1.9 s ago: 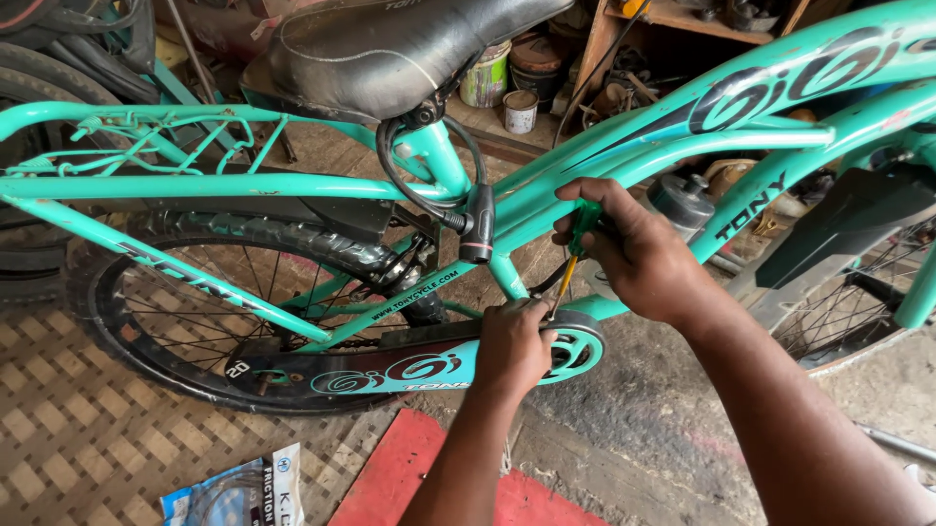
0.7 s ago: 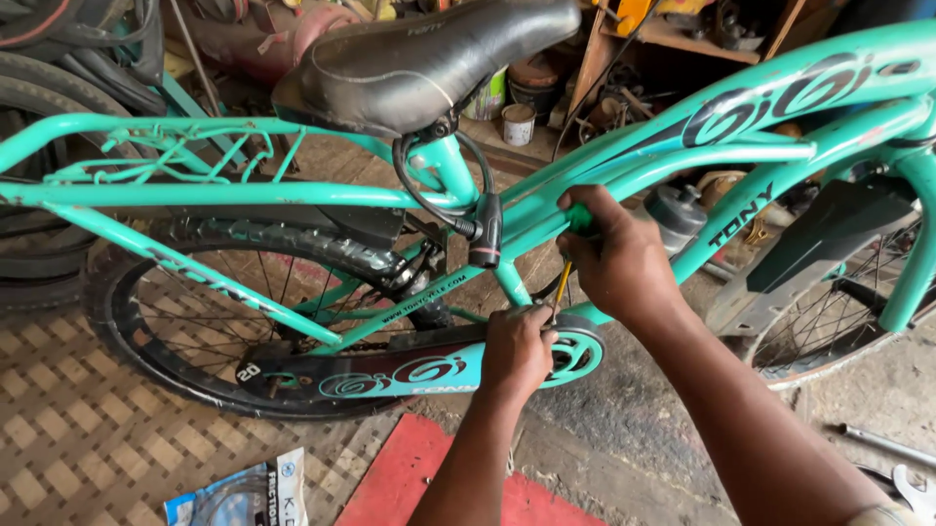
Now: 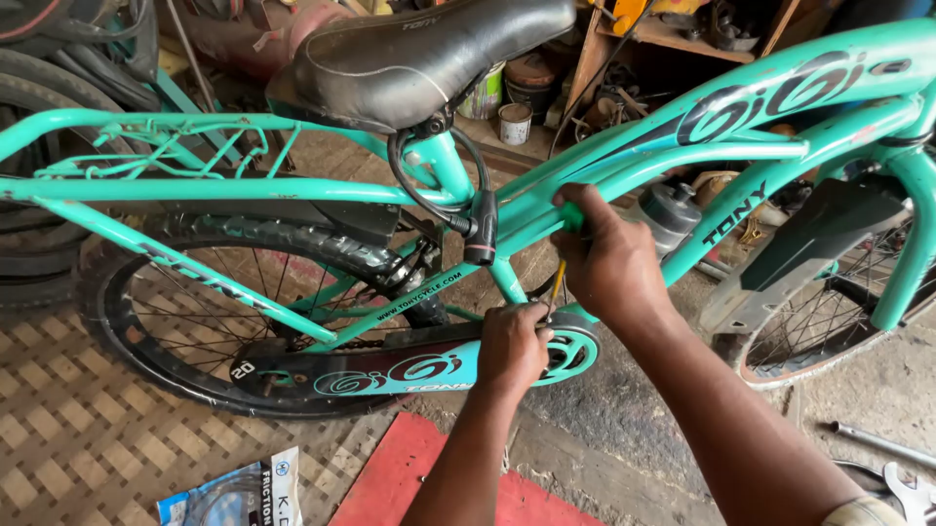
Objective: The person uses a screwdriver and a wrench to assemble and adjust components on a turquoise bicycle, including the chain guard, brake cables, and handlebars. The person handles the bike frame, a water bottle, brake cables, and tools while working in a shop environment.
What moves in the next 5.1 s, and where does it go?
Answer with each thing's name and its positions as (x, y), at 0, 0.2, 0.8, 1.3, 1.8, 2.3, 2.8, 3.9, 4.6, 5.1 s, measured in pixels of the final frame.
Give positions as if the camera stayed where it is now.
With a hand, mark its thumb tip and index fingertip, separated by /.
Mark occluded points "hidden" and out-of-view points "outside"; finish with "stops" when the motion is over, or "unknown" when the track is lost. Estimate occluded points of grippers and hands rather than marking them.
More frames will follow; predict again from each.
turquoise bicycle: (516, 224) (516, 224) (516, 224) (516, 224) (516, 224) (516, 224) (516, 224) (511, 224) (505, 235) (538, 206)
green and yellow screwdriver: (562, 263) (559, 269) (559, 263) (567, 267) (565, 268) (573, 268) (721, 363) hidden hidden hidden
left hand: (552, 331)/(551, 311) (554, 332)/(553, 311) (553, 331)/(551, 312) (552, 333)/(546, 315) (551, 338)/(546, 322) (553, 331)/(547, 306) (653, 294)/(642, 273) (355, 293)/(346, 289) (360, 277)/(355, 267) (322, 176)/(257, 133)
right hand: (558, 236)/(560, 193) (551, 248)/(544, 186) (560, 240)/(553, 200) (560, 237)/(556, 199) (562, 247)/(550, 194) (566, 236)/(574, 180) (708, 273)/(714, 257) (495, 272)/(507, 224) (524, 258)/(534, 201) (624, 205)/(647, 149)

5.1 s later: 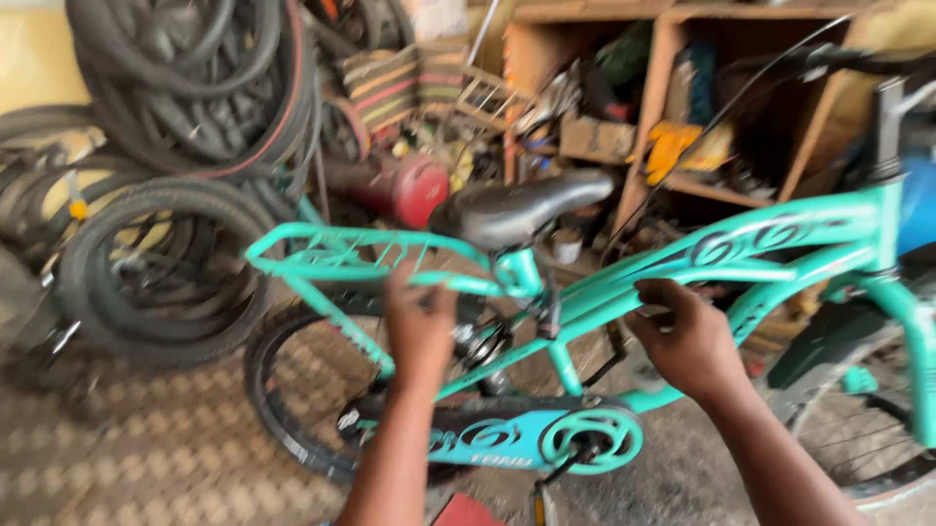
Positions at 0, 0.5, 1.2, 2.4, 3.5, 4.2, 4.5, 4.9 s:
turquoise bicycle: (578, 310) (570, 304) (581, 305) (798, 330) (602, 302) (581, 320) (571, 324) (558, 316)
left hand: (446, 285)/(413, 260) (415, 279)/(427, 281) (394, 274)/(417, 274) (934, 121)/(862, 123) (807, 197)/(772, 115) (771, 200)/(740, 123) (769, 199)/(744, 124) (753, 196)/(742, 110)
right hand: (631, 312)/(644, 279) outside outside outside (849, 105)/(815, 91) outside outside (915, 287)/(881, 264)

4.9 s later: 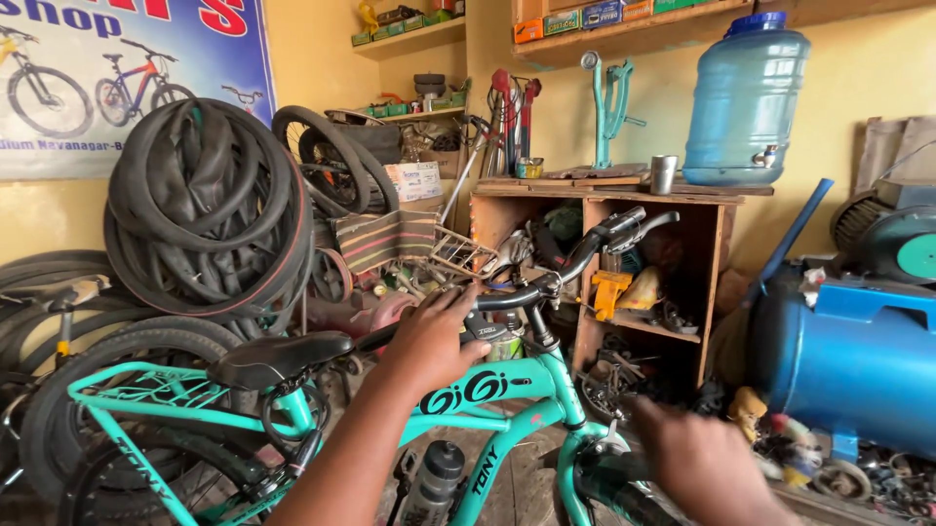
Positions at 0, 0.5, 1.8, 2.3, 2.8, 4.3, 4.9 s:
turquoise bicycle: (351, 446) (356, 462) (371, 460) (366, 457) (366, 457) (370, 452) (346, 456)
green and yellow screwdriver: hidden hidden outside outside outside (587, 437) (589, 428)
left hand: (484, 346)/(471, 280) (463, 360)/(464, 288) (569, 480)/(577, 445) outside outside (483, 316)/(484, 272) (482, 351)/(477, 284)
right hand: (654, 430)/(641, 407) (541, 361)/(537, 328) (572, 459)/(575, 446) outside outside (574, 415)/(548, 374) (565, 400)/(546, 352)

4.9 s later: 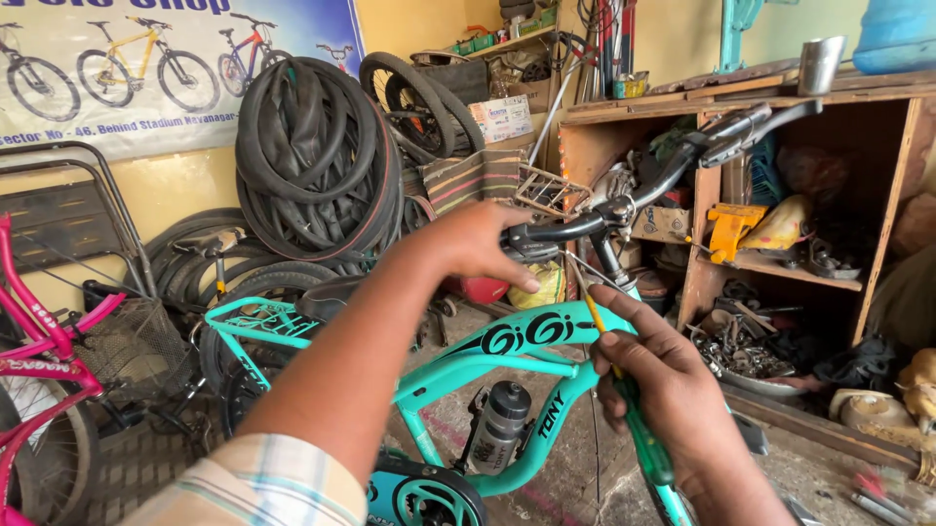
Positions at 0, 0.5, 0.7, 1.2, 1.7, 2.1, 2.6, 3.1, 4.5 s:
turquoise bicycle: (417, 389) (415, 388) (419, 385) (424, 385) (425, 385) (419, 389) (422, 388) (402, 391) (396, 386)
green and yellow screwdriver: (617, 374) (630, 361) (627, 356) (624, 327) (621, 302) (646, 237) (601, 243) (575, 263) (654, 255)
left hand: (526, 292)/(527, 223) (503, 283)/(515, 241) (517, 283)/(514, 254) (568, 275)/(543, 234) (571, 266)/(548, 216) (551, 274)/(543, 213) (545, 273)/(540, 213) (499, 270)/(491, 267) (505, 265)/(504, 266)
right hand: (608, 345)/(593, 293) (619, 333)/(607, 295) (608, 331)/(596, 286) (625, 281)/(593, 255) (609, 315)/(601, 282) (613, 251)/(619, 245) (574, 258)/(587, 254) (566, 269)/(557, 251) (685, 265)/(668, 235)

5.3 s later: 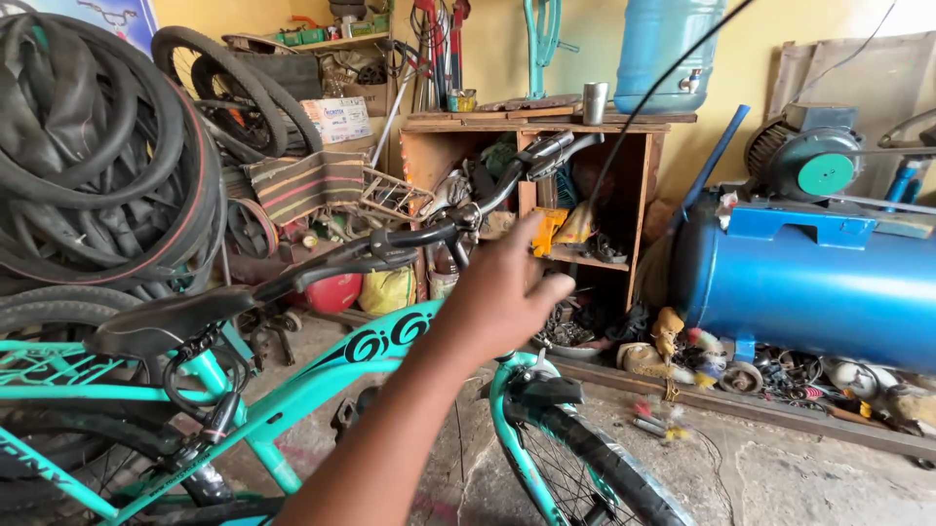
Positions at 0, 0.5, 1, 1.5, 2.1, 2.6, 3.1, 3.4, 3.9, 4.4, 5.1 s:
turquoise bicycle: (271, 416) (256, 416) (272, 407) (260, 406) (249, 407) (265, 397) (252, 408) (260, 404) (269, 397) (252, 404) (278, 392)
green and yellow screwdriver: (655, 181) (739, 141) (467, 214) (463, 226) (458, 230) (460, 226) (459, 227) (452, 223) (462, 225) (456, 228) (473, 218)
left hand: (565, 279)/(534, 214) (480, 288)/(470, 254) (401, 268)/(396, 257) (416, 257)/(398, 258) (400, 270)/(399, 260) (387, 267)/(387, 215) (411, 265)/(396, 267) (397, 267)/(393, 243) (390, 258)/(387, 236) (396, 270)/(393, 244) (404, 263)/(406, 230)
right hand: (808, 118)/(805, 111) (741, 164)/(731, 147) (456, 223)/(449, 192) (447, 232)/(446, 208) (447, 238)/(441, 206) (448, 235)/(438, 202) (446, 237)/(440, 202) (444, 235)/(440, 207) (445, 232)/(440, 202) (445, 233)/(444, 206) (457, 233)/(450, 196)

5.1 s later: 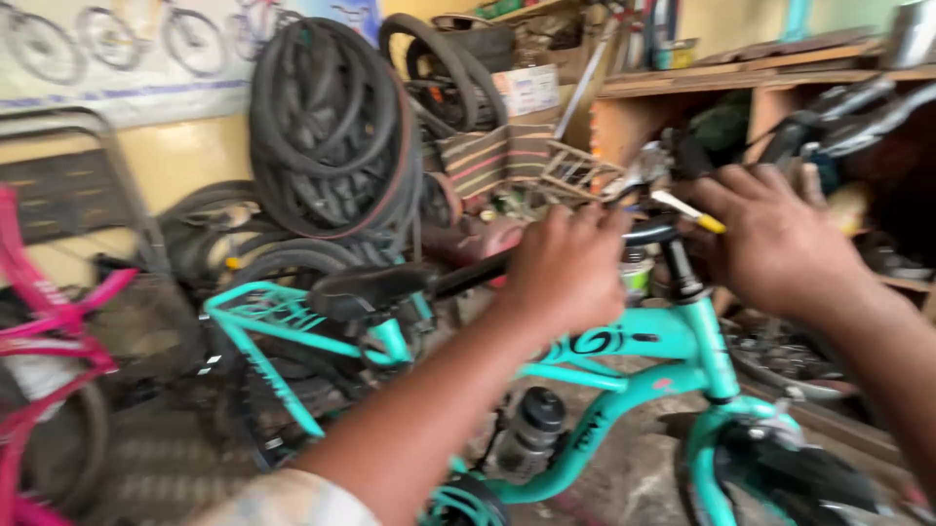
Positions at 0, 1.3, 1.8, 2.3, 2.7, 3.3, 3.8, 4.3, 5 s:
turquoise bicycle: (453, 387) (457, 366) (478, 344) (468, 358) (469, 354) (470, 355) (476, 353) (471, 351) (558, 345)
green and yellow screwdriver: (708, 222) outside (834, 131) (853, 238) (818, 95) (778, 203) (875, 143) outside outside
left hand: (605, 269)/(613, 229) (564, 279)/(558, 219) (581, 266)/(555, 226) (586, 258)/(556, 232) (576, 254)/(548, 241) (581, 253)/(554, 239) (582, 253)/(558, 241) (577, 252)/(553, 239) (786, 128)/(735, 134)
right hand: (681, 240)/(677, 191) (911, 158)/outside (820, 165)/(810, 115) (899, 211)/(854, 199) (819, 133)/(806, 122) (773, 199)/(790, 191) (881, 156)/(883, 144) outside outside

